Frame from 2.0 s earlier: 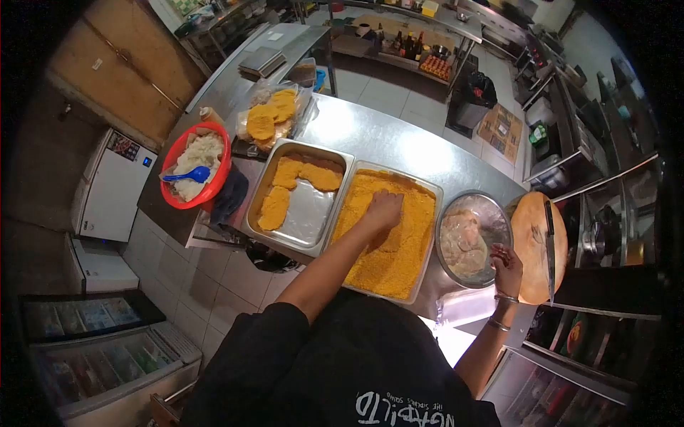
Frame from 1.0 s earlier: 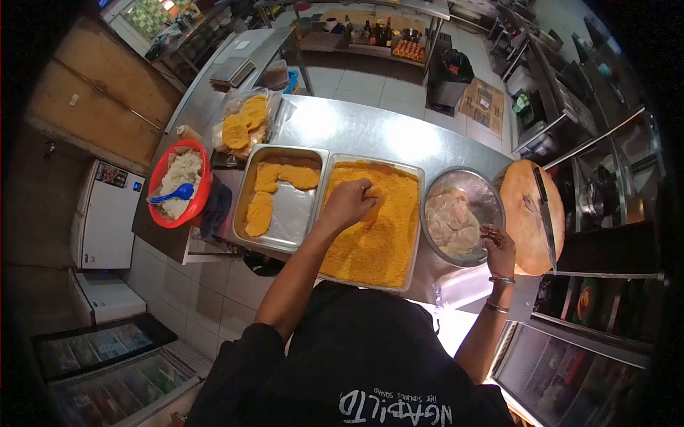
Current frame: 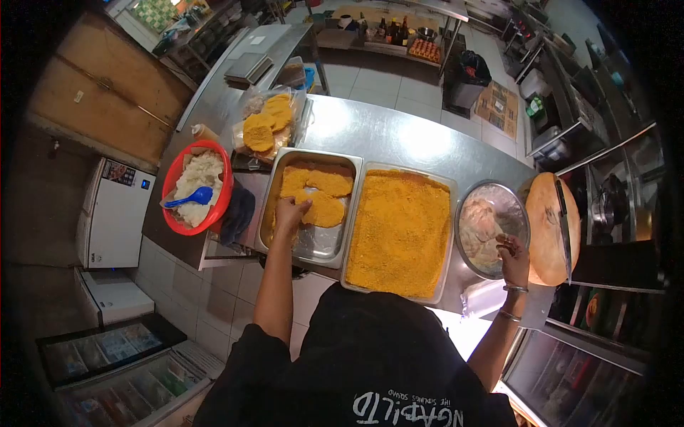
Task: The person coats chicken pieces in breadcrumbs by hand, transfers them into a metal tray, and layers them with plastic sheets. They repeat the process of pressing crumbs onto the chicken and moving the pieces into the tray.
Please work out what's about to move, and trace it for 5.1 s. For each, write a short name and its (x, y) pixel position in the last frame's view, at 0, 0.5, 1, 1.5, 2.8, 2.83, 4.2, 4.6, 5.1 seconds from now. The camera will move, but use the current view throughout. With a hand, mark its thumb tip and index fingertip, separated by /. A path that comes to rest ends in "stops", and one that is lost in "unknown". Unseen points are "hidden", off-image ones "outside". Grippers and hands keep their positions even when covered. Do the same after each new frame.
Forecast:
chicken fillet: hidden hidden hidden hidden hidden hidden (475, 223) (484, 227) (504, 221)
left hand: (312, 198)/(307, 201) (306, 202)/(297, 196) (312, 196)/(307, 187) (341, 218)/(343, 202) (421, 265)/(429, 239) (422, 268)/(431, 242) (414, 250)/(413, 225) stops
right hand: (501, 247)/(501, 232) (498, 248)/(500, 236) (500, 248)/(500, 234) (499, 247)/(499, 234) (510, 236)/(509, 224) (511, 236)/(510, 225) (488, 233)/(484, 219) (494, 225)/(492, 221) (515, 216)/(517, 212)

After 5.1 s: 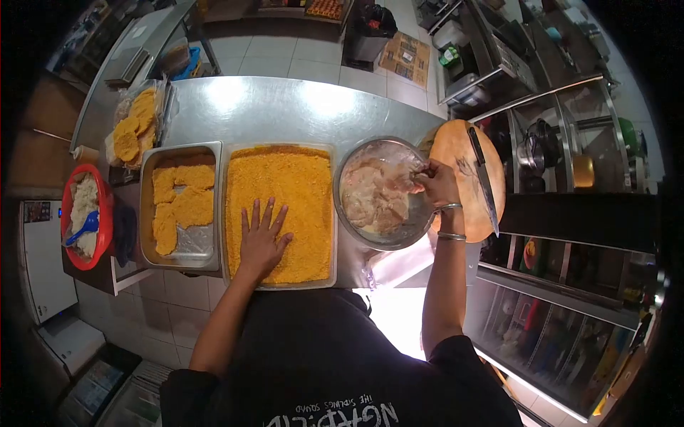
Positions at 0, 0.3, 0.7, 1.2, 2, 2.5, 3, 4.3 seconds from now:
chicken fillet: (404, 179) (400, 186) (399, 184) (404, 180) (335, 207) (285, 201) stops
left hand: (291, 231)/(285, 204) (290, 234)/(284, 205) (324, 255)/(324, 223) (293, 225)/(284, 194) (272, 271)/(246, 230) (254, 266)/(238, 241) (264, 183)/(243, 165) (315, 216)/(313, 185)
right hand: (412, 175)/(415, 171) (404, 173)/(404, 170) (402, 176)/(399, 176) (418, 173)/(417, 165) (340, 216)/(334, 207) (362, 174)/(354, 152) (423, 211)/(424, 195) (427, 210)/(426, 193)

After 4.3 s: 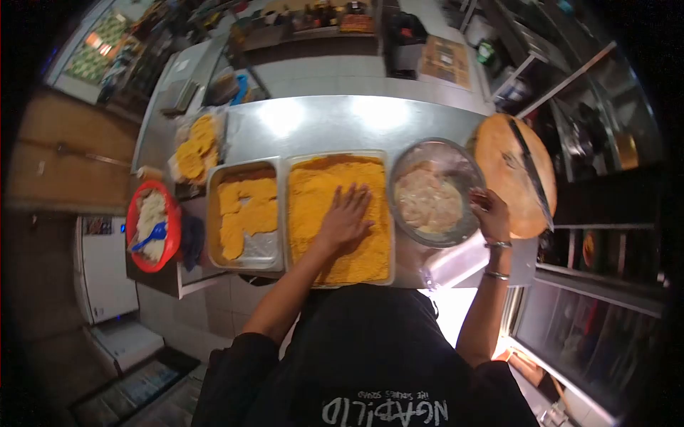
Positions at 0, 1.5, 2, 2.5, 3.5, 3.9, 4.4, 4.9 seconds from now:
left hand: (371, 218)/(367, 189) (348, 207)/(341, 191) (338, 219)/(328, 203) (324, 185)/(309, 174) unknown
right hand: (475, 205)/(473, 188) (481, 209)/(479, 195) (474, 205)/(472, 192) (474, 201)/(471, 189) (457, 198)/(456, 185) (459, 194)/(456, 181) (469, 200)/(466, 189) (459, 196)/(457, 187)

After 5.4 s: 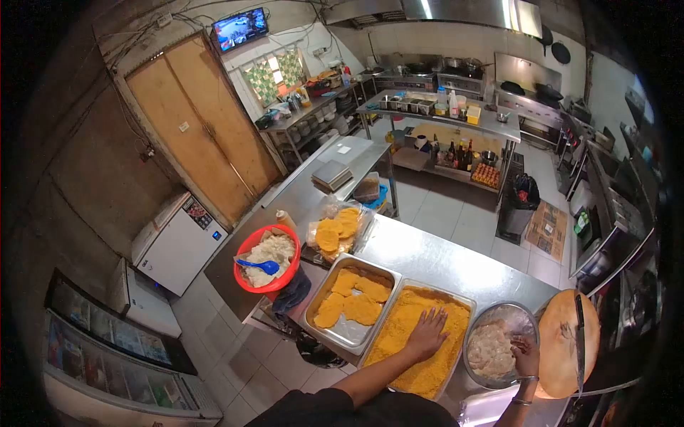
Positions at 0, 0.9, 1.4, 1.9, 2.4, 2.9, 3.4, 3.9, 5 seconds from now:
chicken fillet: hidden hidden (428, 339) (424, 330) (430, 338) (434, 325) (411, 319) (334, 311) (350, 329)
left hand: (448, 329)/(444, 310) (455, 326)/(449, 307) (453, 318)/(448, 303) (440, 324)/(442, 310) (438, 328)/(436, 321) (439, 321)/(437, 312) (411, 317)/(407, 310) (338, 306)/(332, 301) (333, 314)/(329, 311)
right hand: (513, 349)/(515, 337) (519, 352)/(520, 342) (517, 355)/(519, 346) (523, 366)/(526, 355) (523, 369)/(526, 358) (518, 364)/(521, 353) (508, 359)/(510, 348) (494, 352)/(496, 342) (500, 350)/(504, 340)

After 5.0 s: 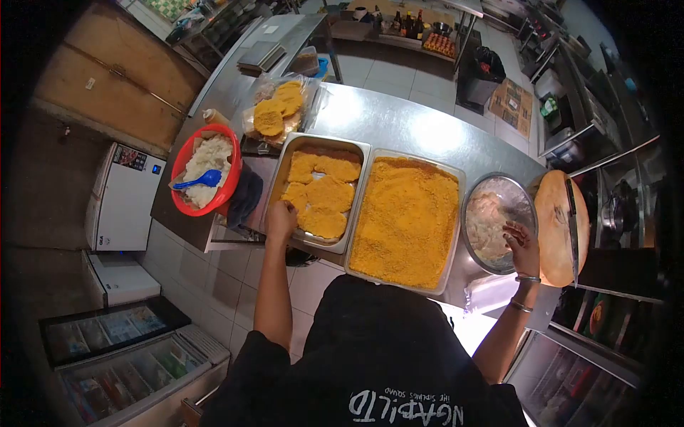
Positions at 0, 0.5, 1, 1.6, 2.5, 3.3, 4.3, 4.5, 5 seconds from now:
left hand: (297, 210)/(292, 208) (322, 206)/(318, 203) (303, 216)/(301, 213) (315, 183)/(306, 195) (330, 187)/(322, 183) (475, 297)/(484, 297) (465, 281)/(469, 279) (473, 287)/(465, 281) (471, 285)/(468, 282)

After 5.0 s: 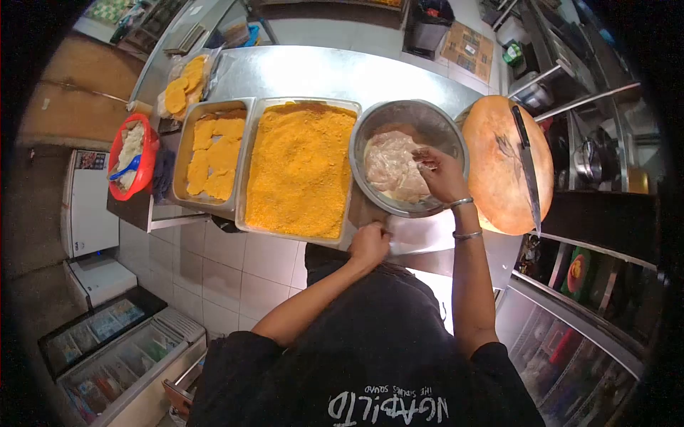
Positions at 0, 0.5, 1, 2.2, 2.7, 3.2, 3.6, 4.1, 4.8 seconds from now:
clear plastic sheet: (421, 237) (422, 234) (420, 233) (410, 231) (371, 229) (266, 181) (218, 147) (214, 138) (215, 140)
left hand: (386, 232)/(383, 230) (392, 234)/(378, 233) (389, 233)/(381, 229) (383, 229)/(379, 228) (331, 192)/(332, 190) (223, 145)/(219, 142) (199, 115)/(202, 108) (214, 126)/(210, 118) (236, 150)/(233, 122)
right hand: (420, 163)/(416, 151) (423, 158)/(419, 147) (420, 161)/(415, 151) (421, 171)/(418, 159) (419, 164)/(417, 154) (420, 156)/(421, 148) (402, 147)/(404, 138) (398, 147)/(402, 138) (411, 156)/(415, 147)

